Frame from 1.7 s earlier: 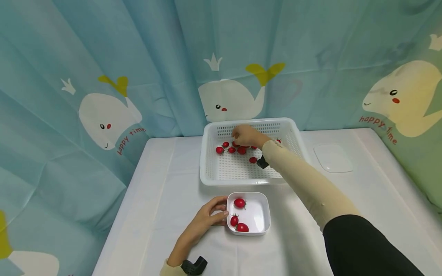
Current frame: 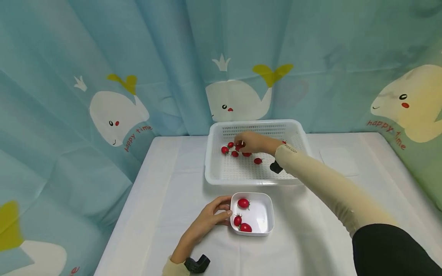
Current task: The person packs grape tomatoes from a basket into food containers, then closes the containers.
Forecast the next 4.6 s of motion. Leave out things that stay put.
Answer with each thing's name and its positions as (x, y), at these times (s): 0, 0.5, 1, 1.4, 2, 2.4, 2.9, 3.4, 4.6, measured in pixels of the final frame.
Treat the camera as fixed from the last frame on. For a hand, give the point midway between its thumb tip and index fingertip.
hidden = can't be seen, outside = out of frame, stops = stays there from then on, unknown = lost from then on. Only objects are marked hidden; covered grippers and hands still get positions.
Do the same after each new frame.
red grape tomato: (239, 146) (242, 153) (246, 157) (246, 167) (249, 181) (250, 192) (247, 209) (245, 213) (245, 217)
right hand: (237, 150) (241, 154) (245, 159) (246, 166) (250, 181) (250, 194) (246, 211) (245, 217) (243, 221)

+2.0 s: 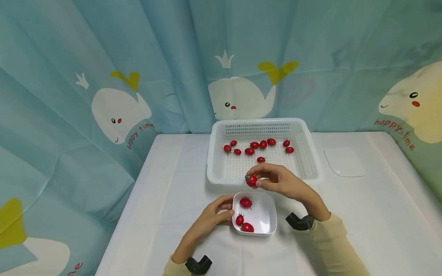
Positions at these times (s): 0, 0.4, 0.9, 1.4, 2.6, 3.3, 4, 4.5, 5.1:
red grape tomato: (252, 181) (253, 193) (249, 209) (248, 214) (247, 218) stops
right hand: (253, 181) (253, 194) (248, 212) (247, 217) (245, 221) (252, 209) (261, 154) (261, 133) (255, 138)

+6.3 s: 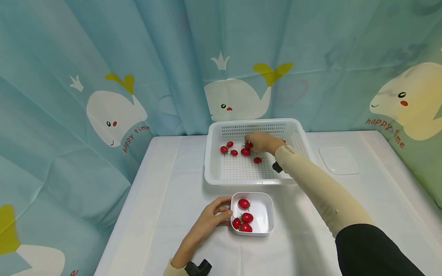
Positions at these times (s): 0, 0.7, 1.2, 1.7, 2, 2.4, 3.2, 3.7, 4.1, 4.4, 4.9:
red grape tomato: (249, 146) (245, 140) (247, 146) (251, 158) (254, 167) (255, 179) (243, 203) (243, 207) (241, 208) (239, 211) (239, 213)
right hand: (249, 149) (246, 144) (248, 149) (252, 161) (255, 169) (256, 181) (244, 205) (242, 210) stops

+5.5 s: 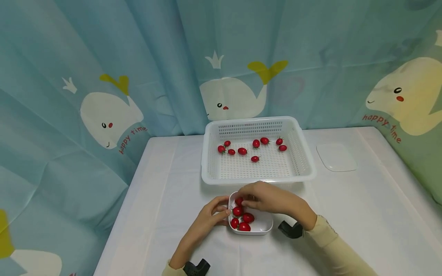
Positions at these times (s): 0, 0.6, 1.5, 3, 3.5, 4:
right hand: (239, 205) (238, 184) (237, 143) (240, 153) stops

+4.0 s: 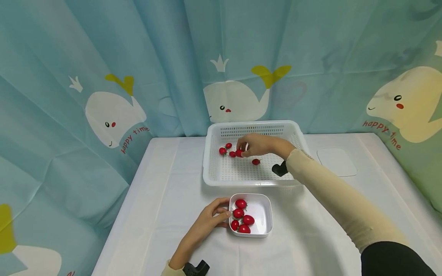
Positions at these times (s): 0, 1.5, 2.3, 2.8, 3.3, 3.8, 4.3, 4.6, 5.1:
red grape tomato: (249, 220) (249, 220) (249, 220) (249, 220) (249, 220) (249, 220) (256, 225) stops
red grape tomato: (240, 153) (241, 177) (244, 192) (244, 203) (243, 212) (243, 215) (245, 218) stops
right hand: (240, 155) (242, 179) (245, 193) (244, 205) (244, 214) (243, 217) stops

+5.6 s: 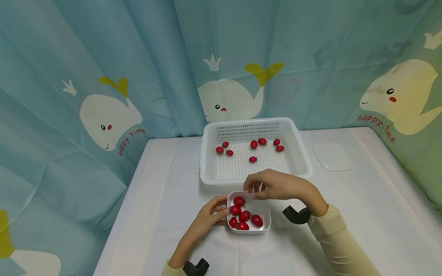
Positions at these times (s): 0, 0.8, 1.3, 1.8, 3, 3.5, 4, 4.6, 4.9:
red grape tomato: (254, 144) (254, 144) (254, 144) hidden (251, 146) (249, 148) (247, 154) (246, 170) (245, 177)
right hand: (249, 196) (252, 147) (249, 141) (249, 145) (251, 150) (249, 151) (248, 158) (248, 172) (247, 180)

